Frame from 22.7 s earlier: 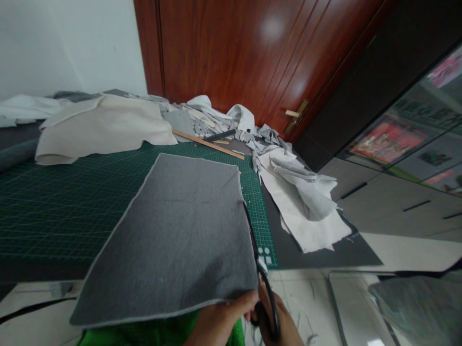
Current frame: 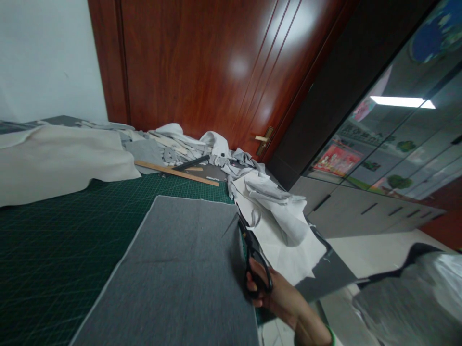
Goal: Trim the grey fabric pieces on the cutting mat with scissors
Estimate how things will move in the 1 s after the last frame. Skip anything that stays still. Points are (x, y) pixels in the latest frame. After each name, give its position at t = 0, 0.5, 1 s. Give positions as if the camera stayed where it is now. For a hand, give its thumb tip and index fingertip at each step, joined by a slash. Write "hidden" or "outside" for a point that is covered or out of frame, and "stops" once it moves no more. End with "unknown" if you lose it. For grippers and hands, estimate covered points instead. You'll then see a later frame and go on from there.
right hand: (251, 258)/(249, 280) (252, 264)/(250, 284) (254, 273)/(255, 284)

